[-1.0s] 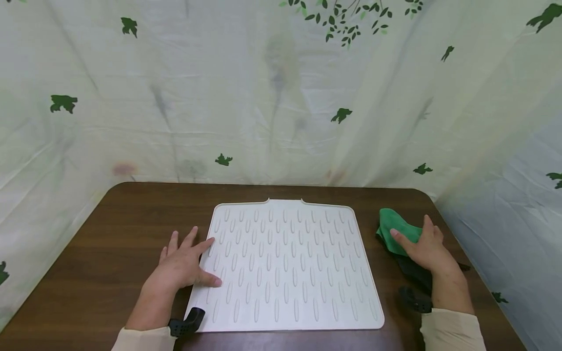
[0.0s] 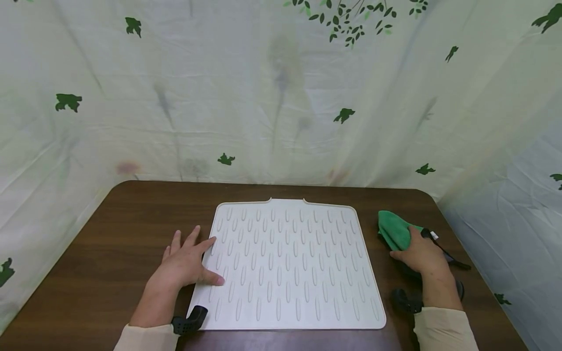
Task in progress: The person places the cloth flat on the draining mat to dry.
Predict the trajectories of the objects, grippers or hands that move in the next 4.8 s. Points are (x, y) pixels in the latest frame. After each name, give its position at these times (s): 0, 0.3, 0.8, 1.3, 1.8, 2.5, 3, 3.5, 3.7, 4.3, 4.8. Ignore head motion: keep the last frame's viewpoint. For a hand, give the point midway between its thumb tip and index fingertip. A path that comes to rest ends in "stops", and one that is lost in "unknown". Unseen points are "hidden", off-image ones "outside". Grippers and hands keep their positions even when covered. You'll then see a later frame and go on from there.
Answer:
green and dark gray cloth: (402, 237) (401, 235) (396, 234) (396, 231) (397, 217) (409, 200) (413, 196) (411, 196) (408, 196) (403, 197) (397, 198)
right hand: (394, 239) (391, 234) (391, 236) (395, 232) (399, 219) (416, 200) (422, 196) (419, 195) (417, 196) (410, 197) (404, 197)

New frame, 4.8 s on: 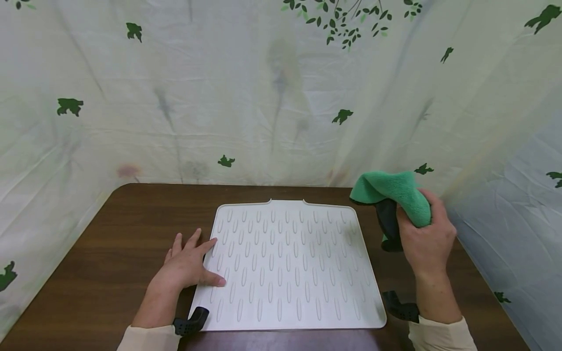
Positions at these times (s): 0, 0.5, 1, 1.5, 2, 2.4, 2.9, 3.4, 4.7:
green and dark gray cloth: (394, 197) (388, 197) (384, 199) (381, 199) (375, 201) (373, 202) (370, 203) (367, 204) (363, 205)
right hand: (402, 197) (396, 198) (393, 199) (389, 199) (382, 201) (380, 202) (375, 203) (373, 203) (368, 205)

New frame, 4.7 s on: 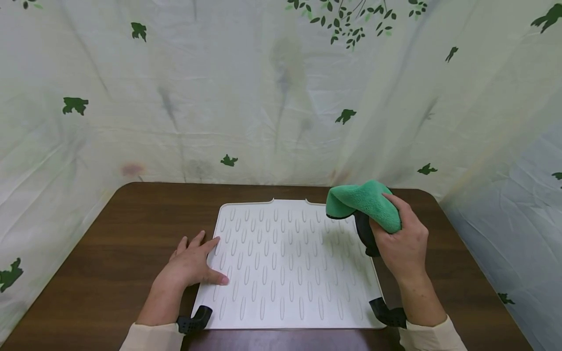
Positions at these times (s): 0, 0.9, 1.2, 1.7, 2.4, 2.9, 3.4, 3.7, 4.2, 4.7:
green and dark gray cloth: (366, 205) (367, 205) (366, 205) (364, 206) (361, 207) (357, 209) (356, 209) (355, 210) (351, 212) (347, 215)
right hand: (371, 205) (371, 205) (371, 205) (369, 206) (366, 207) (363, 207) (363, 208) (361, 210) (357, 212) (352, 214)

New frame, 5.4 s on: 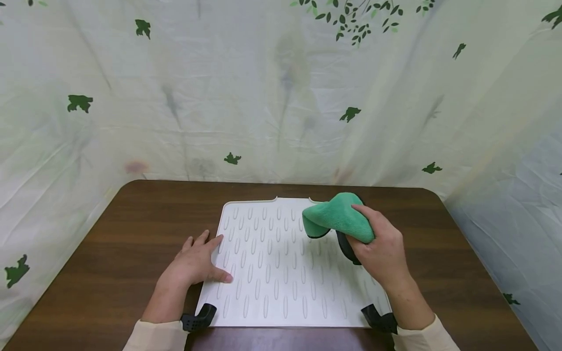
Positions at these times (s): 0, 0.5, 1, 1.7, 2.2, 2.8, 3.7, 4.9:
green and dark gray cloth: (340, 219) (339, 220) (333, 223) (331, 224) (329, 225) (329, 226) (322, 230) (318, 233)

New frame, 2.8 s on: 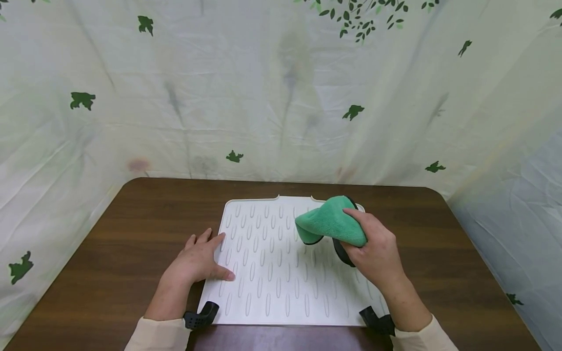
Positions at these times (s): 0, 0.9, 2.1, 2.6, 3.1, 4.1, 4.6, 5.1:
green and dark gray cloth: (332, 224) (325, 229) (320, 232) (318, 234) (314, 236) (311, 244) (306, 244) (302, 250)
right hand: (334, 224) (326, 229) (322, 231) (319, 233) (316, 235) (313, 239) (309, 241) (301, 250)

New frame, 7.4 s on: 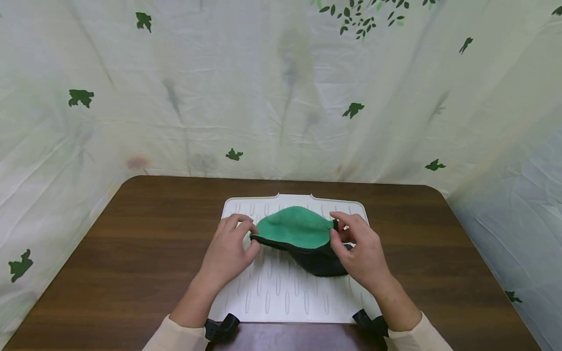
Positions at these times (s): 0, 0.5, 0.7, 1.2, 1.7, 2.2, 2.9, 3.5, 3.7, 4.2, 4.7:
green and dark gray cloth: (299, 237) (295, 251) (297, 252) (297, 252) (298, 252) (296, 247) (292, 243) (299, 232) (296, 235) (295, 247) (291, 252)
left hand: (245, 238) (241, 233) (246, 240) (252, 244) (255, 237) (251, 227) (255, 227) (246, 220) (244, 218) (244, 222) (246, 224)
right hand: (322, 225) (311, 236) (317, 237) (305, 250) (304, 249) (314, 234) (312, 231) (338, 215) (330, 221) (330, 221) (322, 228)

